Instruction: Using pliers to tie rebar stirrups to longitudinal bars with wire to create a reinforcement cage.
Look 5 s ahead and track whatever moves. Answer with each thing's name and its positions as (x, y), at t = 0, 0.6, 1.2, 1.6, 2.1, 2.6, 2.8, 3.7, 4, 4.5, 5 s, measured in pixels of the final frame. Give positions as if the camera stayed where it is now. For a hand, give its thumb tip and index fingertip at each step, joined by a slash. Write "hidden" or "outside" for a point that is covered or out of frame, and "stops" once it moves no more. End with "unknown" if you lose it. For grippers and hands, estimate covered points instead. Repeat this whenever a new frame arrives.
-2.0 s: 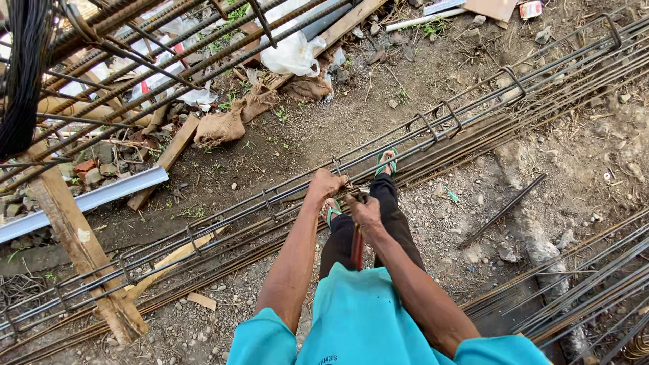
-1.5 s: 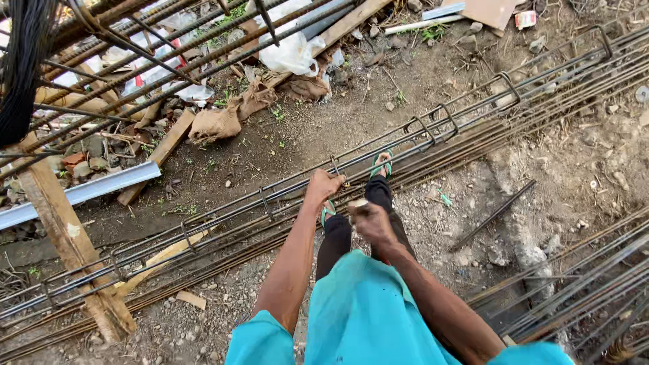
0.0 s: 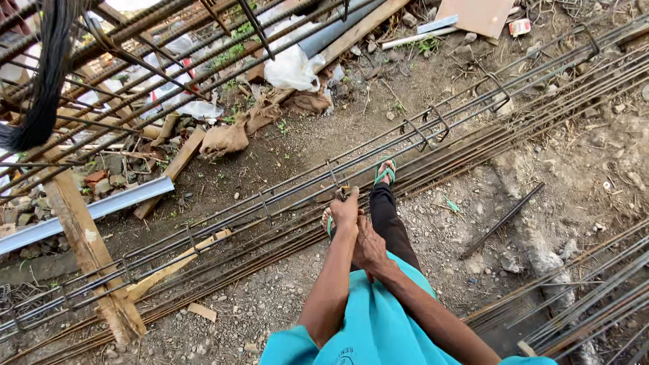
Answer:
red-handled pliers: (351, 211) (355, 220) (371, 210) (369, 194) (399, 182) (489, 137) (471, 154) (502, 159) (502, 165) (509, 159) (495, 162)
rectangular rebar stirrup: (414, 134) (414, 134) (414, 134) (414, 134) (414, 134) (414, 134) (414, 134) (405, 132) (404, 131) (405, 132) (398, 132)
left hand: (356, 189)/(346, 202) (355, 192)/(353, 199) (375, 180)/(363, 185) (367, 184)/(370, 185) (390, 175)/(393, 184) (443, 163)/(449, 165) (435, 145)/(437, 145) (409, 124)/(401, 119) (411, 120)/(389, 107) (406, 145)/(359, 138) (404, 125)/(398, 120)
right hand: (351, 237)/(358, 212) (355, 249)/(355, 247) (377, 237)/(380, 235) (376, 232)/(386, 222) (410, 214)/(410, 205) (472, 143)/(469, 146) (449, 160)/(447, 165) (477, 162)/(473, 165) (483, 169)/(482, 171) (493, 166)/(495, 171) (490, 168)/(477, 172)

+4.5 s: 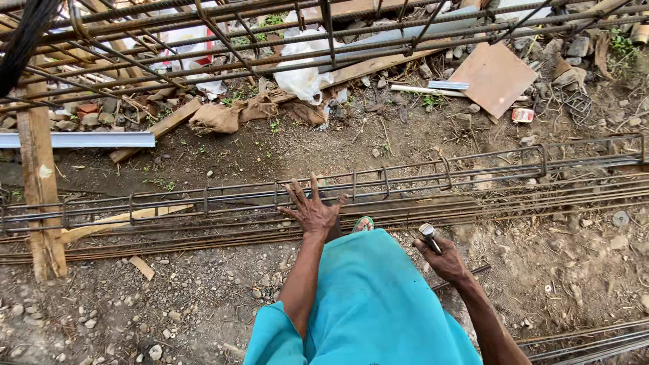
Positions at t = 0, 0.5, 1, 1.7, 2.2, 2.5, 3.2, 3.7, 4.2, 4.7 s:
red-handled pliers: (434, 244) (415, 245) (398, 199) (365, 180) (360, 183) (360, 180) (361, 167) (360, 168) stops
rectangular rebar stirrup: (354, 187) (354, 182) (347, 186) (350, 194) (350, 193) (350, 190) (345, 191) (342, 189) (342, 189) (338, 180)
left hand: (349, 199)/(312, 176) (362, 178)/(359, 171) (354, 176)/(352, 173) (349, 174)/(349, 177) (343, 169)/(346, 174) (343, 166)/(346, 170) (343, 161)/(345, 167) (341, 159)/(342, 166) (339, 164)/(341, 170) (336, 162)/(339, 168)
right hand: (419, 245)/(419, 251) (408, 249)/(398, 247) (381, 204)/(384, 208) (361, 190)/(367, 195) (358, 193)/(361, 198) (357, 185)/(360, 190) (350, 176)/(350, 183) (347, 177)/(348, 183) stops

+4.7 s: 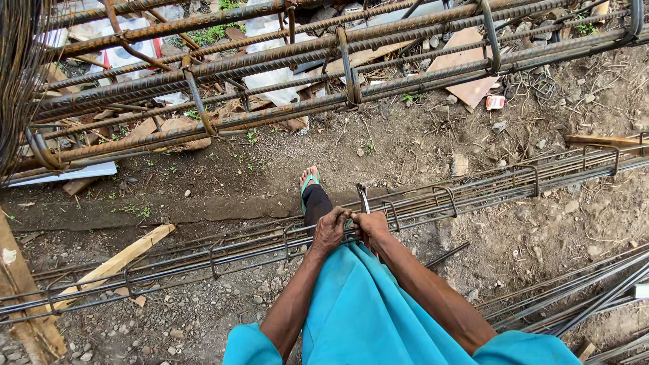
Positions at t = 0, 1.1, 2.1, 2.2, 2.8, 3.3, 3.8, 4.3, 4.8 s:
left hand: (345, 210)/(349, 214) (353, 221)/(351, 215) (356, 225)/(350, 216) (356, 226)/(351, 216) (352, 221)/(346, 219) (348, 221)/(343, 218) (352, 216)/(347, 215) (342, 198)/(343, 198) (357, 220)/(352, 210)

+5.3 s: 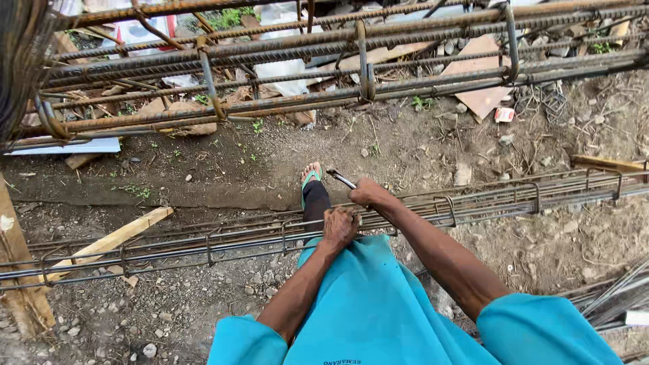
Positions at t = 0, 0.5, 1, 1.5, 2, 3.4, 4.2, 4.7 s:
red-handled pliers: (354, 187) (362, 201) (358, 204) (373, 202) (418, 173) (396, 193) (393, 187) (399, 187)
left hand: (358, 218)/(354, 217) (357, 211)/(352, 217) (356, 212)/(354, 212) (355, 212)/(353, 212) (358, 206)/(357, 206) (384, 203)/(378, 182) (396, 190)/(397, 169) (405, 189)/(398, 173)
right hand: (348, 193)/(357, 199) (347, 219)/(359, 202) (359, 210)/(355, 207) (358, 202)/(367, 197) (428, 180)/(414, 178) (399, 205)/(388, 193) (411, 180)/(399, 170) (418, 186)/(405, 171)

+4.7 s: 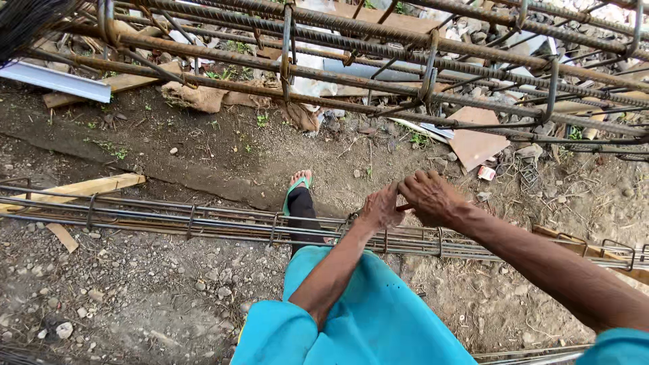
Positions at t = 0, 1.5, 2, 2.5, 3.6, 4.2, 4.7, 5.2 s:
red-handled pliers: (402, 205) (420, 304) (439, 334) (466, 345) (343, 309) (336, 288) stops
bundle of black tie wire: (22, 22) (22, 22) (22, 22) (22, 22) outside outside outside outside
left hand: (404, 209)/(401, 193) (331, 244)/(330, 238) (337, 238)/(334, 234) (336, 230)/(331, 232) outside outside outside outside
right hand: (420, 208)/(410, 191) (411, 319)/(406, 322) (428, 349)/(429, 359) (444, 354)/(441, 361) (321, 322)/(323, 321) (309, 305)/(313, 301) (307, 306)/(310, 304) (310, 304)/(312, 293)

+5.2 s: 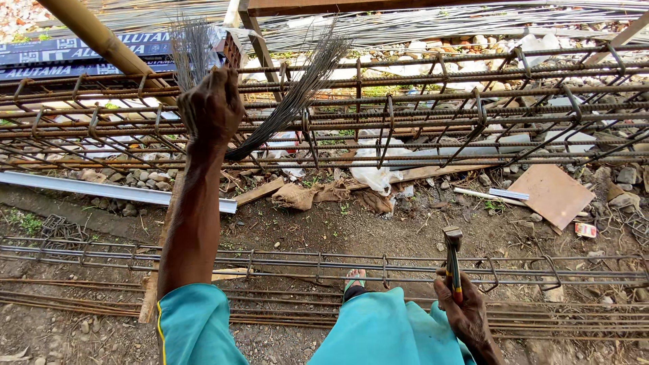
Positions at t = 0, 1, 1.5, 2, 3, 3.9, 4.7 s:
red-handled pliers: (454, 267) outside outside outside outside outside (509, 353)
bundle of black tie wire: (233, 153) (233, 153) (233, 153) (232, 152) (415, 95) (417, 139) (417, 139)
single strand of tie wire: hidden outside outside outside outside (554, 300) hidden
left hand: (232, 76)/(234, 83) outside (462, 217)/(439, 191) (264, 148)/(248, 130) (431, 93)/(424, 97) (554, 273)/(554, 260) (439, 286)/(434, 278)
right hand: (438, 285)/(437, 278) outside unknown

